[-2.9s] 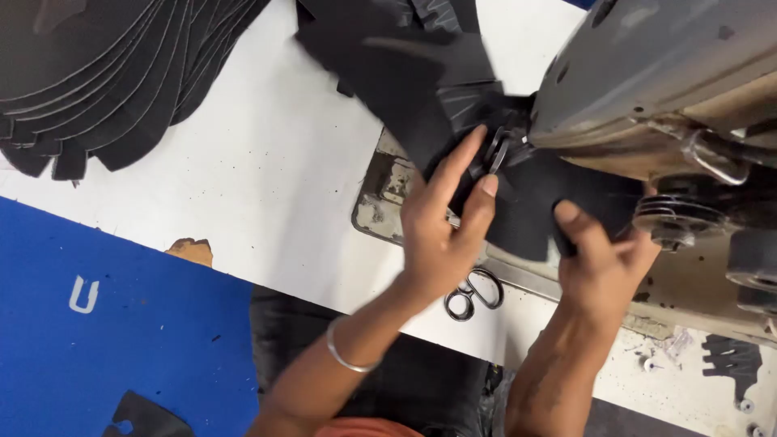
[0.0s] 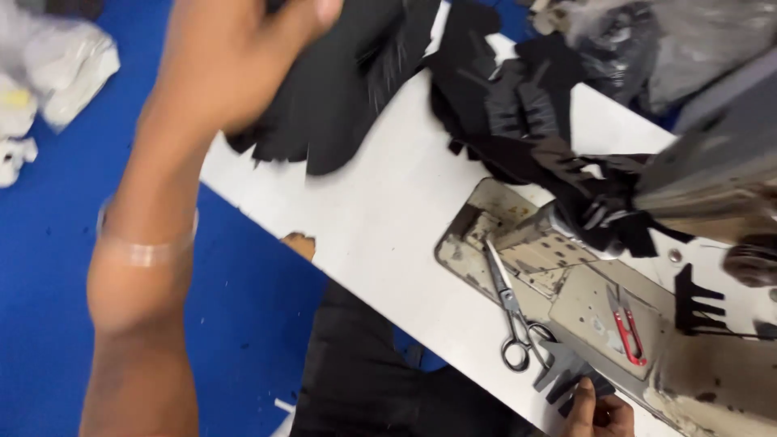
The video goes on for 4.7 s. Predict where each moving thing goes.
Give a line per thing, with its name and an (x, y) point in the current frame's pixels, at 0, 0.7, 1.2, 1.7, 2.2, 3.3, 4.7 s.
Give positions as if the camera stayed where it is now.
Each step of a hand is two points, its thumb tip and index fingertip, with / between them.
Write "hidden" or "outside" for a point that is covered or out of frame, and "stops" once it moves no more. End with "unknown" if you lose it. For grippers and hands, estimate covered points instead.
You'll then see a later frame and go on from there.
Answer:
black shoe upper: hidden (389, 266) (425, 272) (395, 248) (386, 252) (369, 254) (517, 366)
grey pronged eyestay overlay: (568, 370) (579, 384) (617, 383) (496, 318) (381, 248) (372, 246) (519, 400)
right hand: (588, 387)/(592, 408) (598, 393)/(597, 406) (645, 408)/(632, 408) (516, 322)/(514, 326) (393, 241)/(392, 240) (378, 236)/(382, 233) (528, 422)/(532, 410)

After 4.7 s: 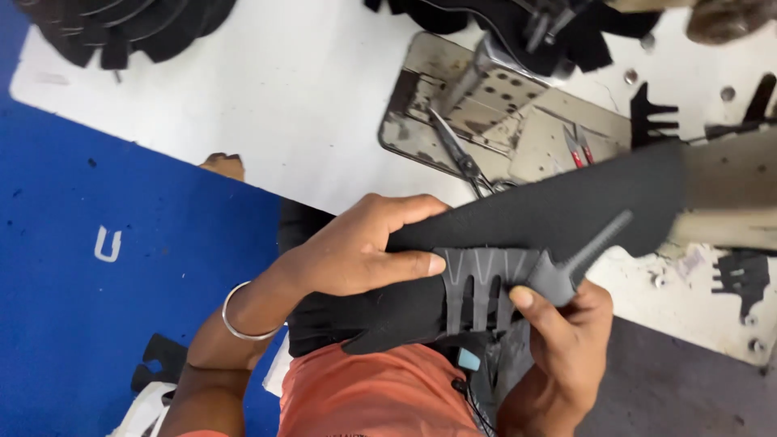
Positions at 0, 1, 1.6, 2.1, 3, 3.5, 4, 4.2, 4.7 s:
black shoe upper: (498, 249) (490, 216) (484, 126) (483, 89) (507, 29) (515, 18) (515, 32) (504, 35) (504, 35)
grey pronged eyestay overlay: (510, 277) (490, 231) (502, 126) (520, 75) (549, 56) (575, 54) (534, 47) (526, 49) (524, 45)
left hand: (438, 269)/(457, 228) (473, 210)/(504, 148) (499, 88)/(510, 90) (513, 40)/(531, 31) (534, 88)/(549, 62) (538, 63)/(555, 41) (548, 81)/(550, 65) (543, 81)/(545, 71) (542, 78)/(544, 65)
right hand: (522, 294)/(525, 282) (482, 246)/(488, 248) (502, 148)/(521, 133) (522, 92)/(564, 80) (531, 119)/(538, 110) (570, 99)/(576, 76) (557, 98)/(572, 81) (555, 95)/(583, 82) (554, 80)/(587, 72)

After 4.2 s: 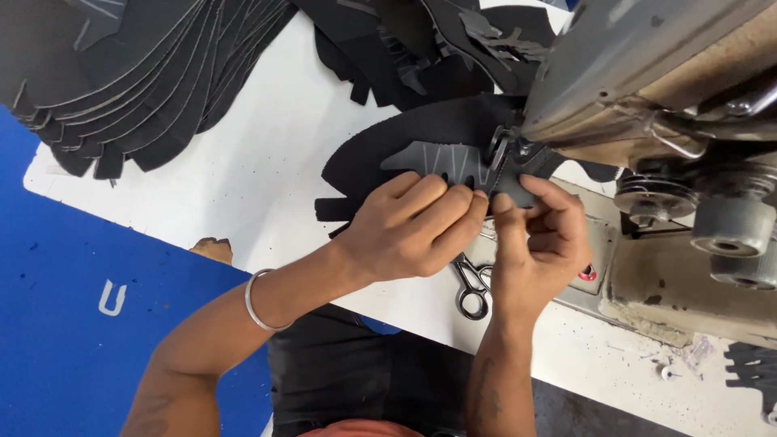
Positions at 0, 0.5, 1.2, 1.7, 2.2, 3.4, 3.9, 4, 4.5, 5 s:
black shoe upper: (455, 42) (455, 42) (455, 42) (455, 42) (455, 42) (455, 42) (455, 42) (455, 42) (455, 42) (314, 131)
black shoe upper: (443, 155) (443, 156) (432, 164) (460, 162) (455, 164) (491, 186) (493, 180) (490, 178) (491, 154) (455, 167)
grey pronged eyestay overlay: (464, 166) (461, 165) (456, 169) (472, 174) (478, 169) (498, 179) (494, 168) (494, 166) (501, 161) (461, 153)
black-handled scissors: (466, 273) (466, 273) (466, 273) (466, 273) (466, 273) (466, 273) (466, 273) (466, 273) (466, 273) (367, 292)
left hand: (475, 201)/(475, 194) (473, 199)/(473, 189) (448, 231)/(465, 191) (477, 168)/(454, 47) (480, 155)/(482, 134) (486, 177)/(487, 161) (485, 166)/(490, 153) (487, 165)/(490, 151) (478, 193)/(479, 154) (382, 171)/(363, 159)
right hand: (502, 198)/(525, 188) (497, 187)/(525, 182) (491, 222)/(516, 183) (478, 200)/(518, 172) (493, 179)/(532, 158) (681, 284)/(718, 270) unknown

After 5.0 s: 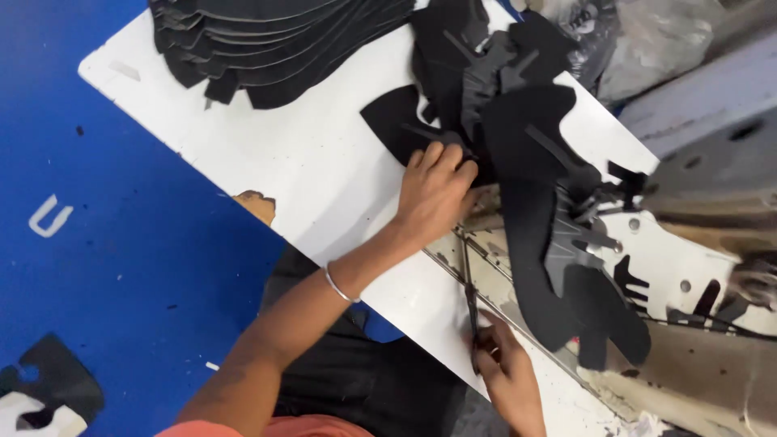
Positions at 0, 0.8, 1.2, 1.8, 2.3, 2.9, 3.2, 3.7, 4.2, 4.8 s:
black shoe upper: (435, 134) (419, 164) (421, 164) (433, 161) (432, 164) (433, 162) (415, 146) (415, 138) (485, 134) (485, 134)
black shoe upper: (552, 225) (552, 225) (552, 225) (552, 225) (552, 225) (552, 225) (552, 225) (552, 225) (552, 247) (572, 229)
grey pronged eyestay overlay: (571, 212) (571, 212) (571, 212) (571, 212) (571, 212) (571, 212) (571, 212) (571, 212) (569, 233) (602, 220)
black-handled scissors: (471, 297) (496, 242) (463, 242) (488, 255) (494, 236) (474, 238) (465, 265) (469, 278) (570, 303) (570, 303)
left hand: (473, 192)/(467, 176) (455, 171)/(468, 148) (452, 181)/(465, 147) (459, 182)/(465, 140) (465, 185)/(469, 146) (461, 183)/(462, 139) (450, 164)/(447, 124) (462, 174)/(452, 125) (592, 174)/(629, 125) (591, 225)/(599, 197)
right hand: (481, 349)/(490, 312) (501, 275)/(531, 243) (444, 284)/(477, 253) (465, 293)/(513, 260) (490, 270)/(523, 243) (450, 276)/(487, 246) (444, 297)/(484, 263) (458, 327)/(473, 284) (617, 364)/(632, 342) (632, 250)/(640, 232)

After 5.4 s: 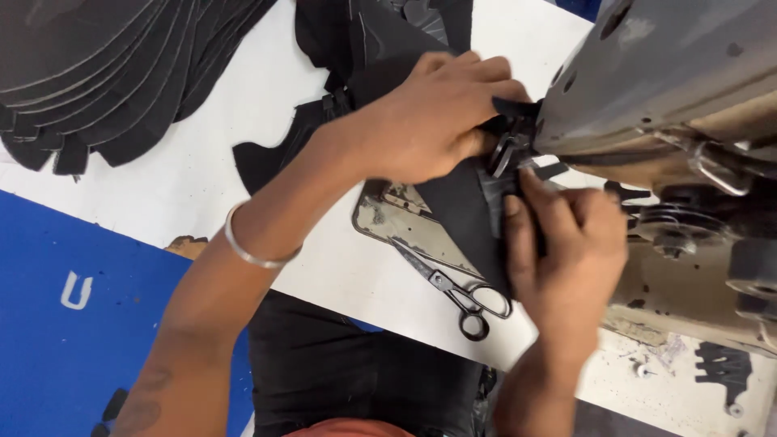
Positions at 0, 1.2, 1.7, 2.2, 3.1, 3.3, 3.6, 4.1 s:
black shoe upper: (474, 182) (484, 192) (488, 193) (488, 190) (485, 183) stops
left hand: (484, 134)/(520, 94) (494, 196)/(472, 135) (496, 185)/(480, 135) (509, 206)/(478, 131) (506, 189)/(478, 125) (505, 190)/(482, 126) (488, 183)/(477, 129) (501, 191)/(477, 127)
right hand: (506, 203)/(520, 173) (541, 191)/(536, 200) (539, 174)/(531, 183) (544, 191)/(537, 202) (560, 187)/(546, 197) (540, 189)/(536, 203) (536, 190)/(537, 201) (553, 191)/(539, 197)

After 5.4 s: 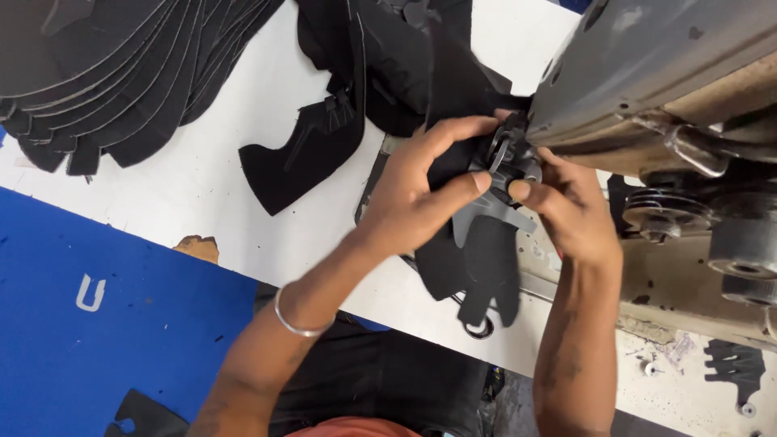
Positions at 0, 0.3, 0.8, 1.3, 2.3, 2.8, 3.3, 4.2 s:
black shoe upper: (474, 176) (448, 167) (451, 150) (453, 151) (504, 176) (484, 173) (503, 167) (469, 150)
grey pronged eyestay overlay: (489, 176) (472, 166) (479, 149) (478, 144) (491, 164) (489, 159) (507, 167) (481, 144)
left hand: (482, 178)/(487, 121) (471, 151)/(508, 115) (488, 143)/(531, 137) (492, 142)/(537, 131) (477, 162)/(487, 127) (477, 155)/(491, 117) (493, 166)/(510, 120) (478, 185)/(474, 167)
right hand: (512, 190)/(505, 134) (484, 188)/(518, 141) (489, 171)/(557, 154) (482, 166)/(552, 141) (587, 285)/(669, 267) unknown

